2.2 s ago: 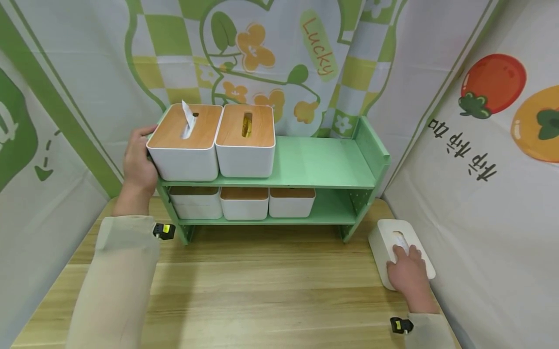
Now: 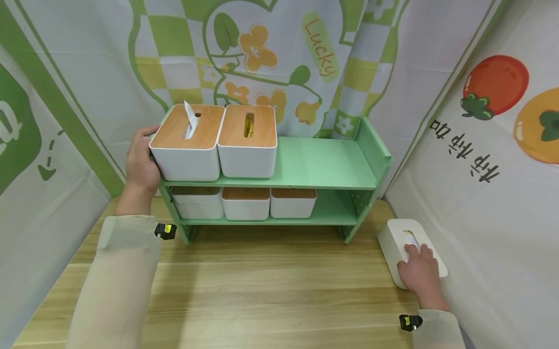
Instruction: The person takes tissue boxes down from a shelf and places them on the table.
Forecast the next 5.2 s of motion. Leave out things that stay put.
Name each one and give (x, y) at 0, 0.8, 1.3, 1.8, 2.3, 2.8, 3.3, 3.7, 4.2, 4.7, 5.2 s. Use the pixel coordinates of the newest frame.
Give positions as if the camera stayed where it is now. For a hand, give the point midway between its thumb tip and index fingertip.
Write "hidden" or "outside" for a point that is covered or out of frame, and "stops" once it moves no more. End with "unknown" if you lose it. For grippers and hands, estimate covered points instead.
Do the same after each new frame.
all-white tissue box: (411, 251) (426, 255) stops
wood-lid tissue box with yellow pack inside: (248, 142) (248, 142) (248, 142) (248, 142) (248, 142) (247, 141) (254, 145) (255, 146) (262, 149) (268, 150) (279, 152)
right hand: (394, 251) (369, 234) (338, 218) (304, 184) (269, 165) (259, 154) (265, 155) (258, 156) (259, 160) (260, 160) (270, 161)

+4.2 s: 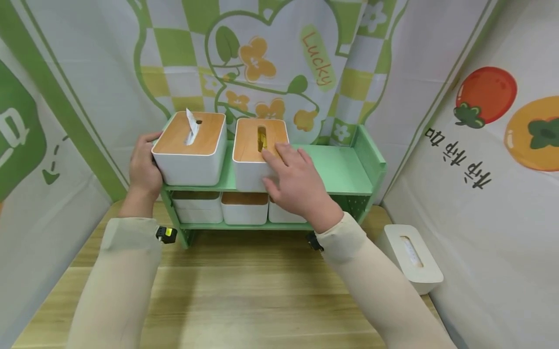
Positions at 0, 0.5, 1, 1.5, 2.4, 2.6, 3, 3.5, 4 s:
wood-lid tissue box with yellow pack inside: (261, 154) (267, 155) (278, 157) (289, 161) (302, 164) (303, 164) (308, 166) stops
right hand: (258, 165) (259, 165) (269, 166) (275, 169) (286, 172) (286, 175) (291, 177) (323, 160) (330, 167)

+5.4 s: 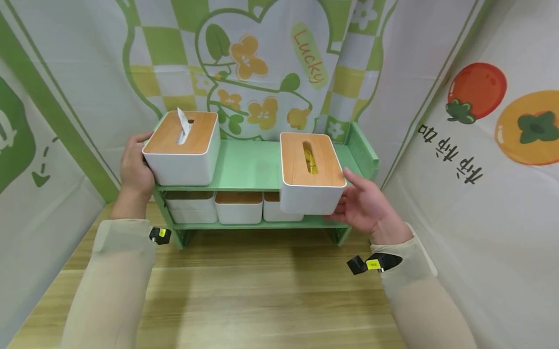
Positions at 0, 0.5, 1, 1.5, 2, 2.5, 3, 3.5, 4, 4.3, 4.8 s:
wood-lid tissue box with yellow pack inside: (312, 173) (312, 176) (314, 180) (314, 193) (314, 212) (312, 220) (308, 230) (304, 250) (304, 257) (303, 261) (301, 270)
right hand: (324, 179) (325, 177) (323, 176) (327, 195) (327, 210) (325, 215) (320, 224) (313, 243) (312, 253) (311, 255) (310, 261)

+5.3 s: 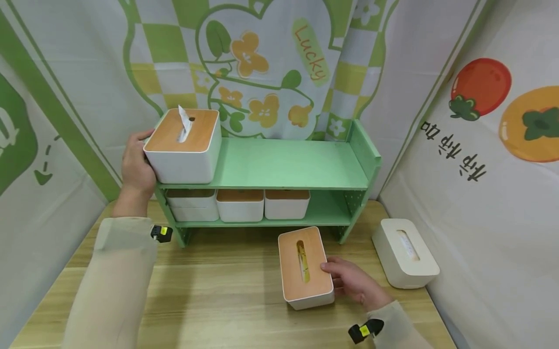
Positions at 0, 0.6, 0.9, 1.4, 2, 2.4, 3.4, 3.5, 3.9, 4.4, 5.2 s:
wood-lid tissue box with yellow pack inside: (306, 268) (312, 268) (312, 268) (325, 267) (336, 269) (349, 269) (369, 265) (370, 265) stops
right hand: (314, 260) (317, 255) (295, 268) (302, 277) (312, 278) (325, 277) (347, 275) stops

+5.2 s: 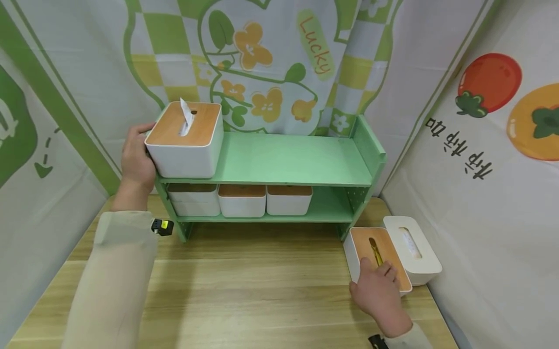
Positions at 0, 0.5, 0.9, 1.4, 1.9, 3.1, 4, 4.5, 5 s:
wood-lid tissue box with white tissue sticking out: (184, 140) (184, 140) (184, 140) (184, 140) (184, 140) (183, 140) (191, 141) (200, 143) (215, 146)
right hand: (349, 274) (344, 265) (309, 230) (266, 194) (233, 171) (189, 155) (187, 157) stops

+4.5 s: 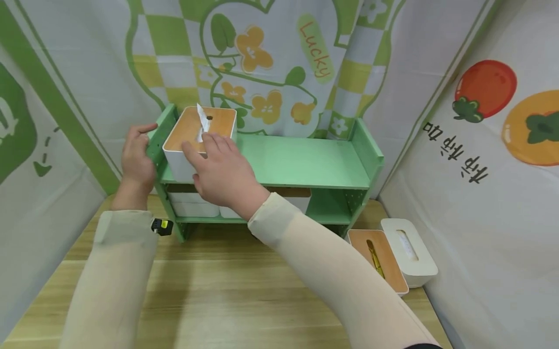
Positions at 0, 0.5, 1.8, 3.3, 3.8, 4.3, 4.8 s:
wood-lid tissue box with white tissue sticking out: (200, 144) (215, 147) (258, 149) (297, 154) (301, 159) stops
right hand: (185, 160) (188, 161) (225, 163) (278, 165) (288, 170) (324, 167) (319, 179)

